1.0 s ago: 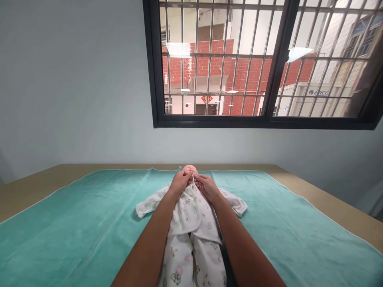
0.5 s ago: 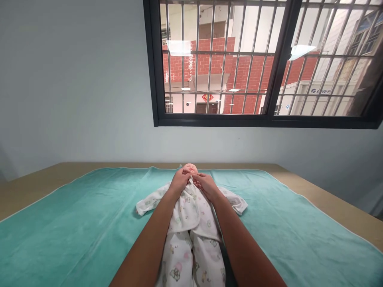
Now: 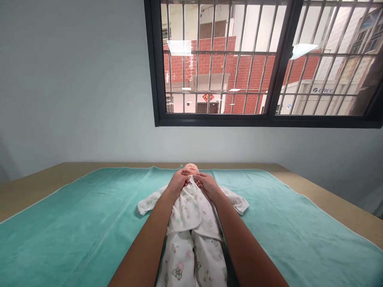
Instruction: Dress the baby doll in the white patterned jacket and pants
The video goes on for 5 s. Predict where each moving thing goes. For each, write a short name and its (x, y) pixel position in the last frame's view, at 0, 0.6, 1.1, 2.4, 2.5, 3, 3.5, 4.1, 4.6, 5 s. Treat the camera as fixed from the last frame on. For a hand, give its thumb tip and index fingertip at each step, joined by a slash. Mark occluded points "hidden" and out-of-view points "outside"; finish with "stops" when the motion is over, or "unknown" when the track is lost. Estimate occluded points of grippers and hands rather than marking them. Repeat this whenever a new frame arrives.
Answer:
left hand: (192, 177)/(191, 173) (191, 181)/(194, 173) (190, 176)/(191, 174) (191, 188)/(193, 188) (191, 188)/(192, 189) (191, 190)/(193, 190) (192, 188)/(192, 191) (192, 185)/(192, 190) (194, 186)/(193, 190) (195, 188)/(193, 191)
right hand: (194, 176)/(194, 177) (193, 174)/(196, 179) (194, 174)/(197, 178) (197, 190)/(199, 194) (198, 189)/(199, 192) (196, 191)/(197, 190) (200, 191)/(199, 192) (197, 184)/(197, 188) (197, 187)/(195, 189) (195, 192)/(193, 188)

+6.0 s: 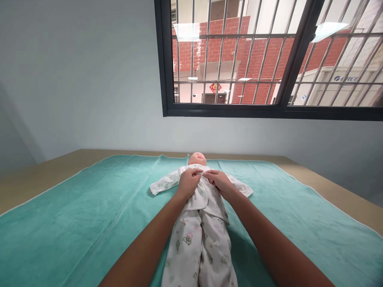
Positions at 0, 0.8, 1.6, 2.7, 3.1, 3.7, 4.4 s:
left hand: (199, 176)/(204, 171) (199, 179)/(199, 181) (199, 186)/(199, 188) (202, 185)/(201, 188) (202, 189)/(201, 187) (200, 188)/(202, 186) (199, 189)/(198, 182)
right hand: (205, 175)/(205, 177) (205, 188)/(205, 184) (202, 187)/(205, 191) (203, 188)/(205, 192) (202, 190)/(204, 193) (200, 190)/(203, 190) (201, 187)/(203, 191)

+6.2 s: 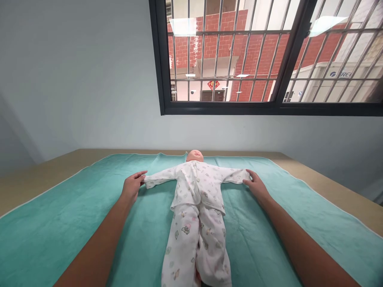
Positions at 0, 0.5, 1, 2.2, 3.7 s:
white patterned baby pants: (197, 242) (197, 242) (197, 242) (197, 242) (208, 241)
left hand: (147, 175)/(148, 171) (162, 180)/(161, 170) (159, 187)/(161, 180) (190, 253)/(189, 248) (184, 244)/(191, 234)
right hand: (246, 180)/(246, 170) (234, 183)/(233, 173) (226, 193)/(222, 188) (203, 283)/(202, 261) unknown

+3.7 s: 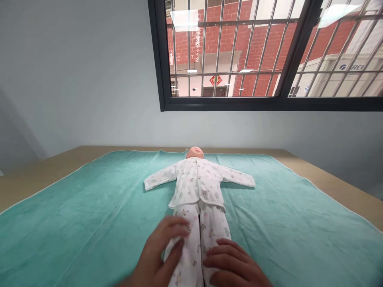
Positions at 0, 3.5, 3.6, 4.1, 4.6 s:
crumpled white baby garment: hidden (364, 201) (348, 183) (302, 211) (326, 222)
left hand: (180, 243)/(187, 233) (249, 240)/(239, 199) (234, 236)/(228, 205) (172, 203)/(175, 204) (178, 212)/(181, 216)

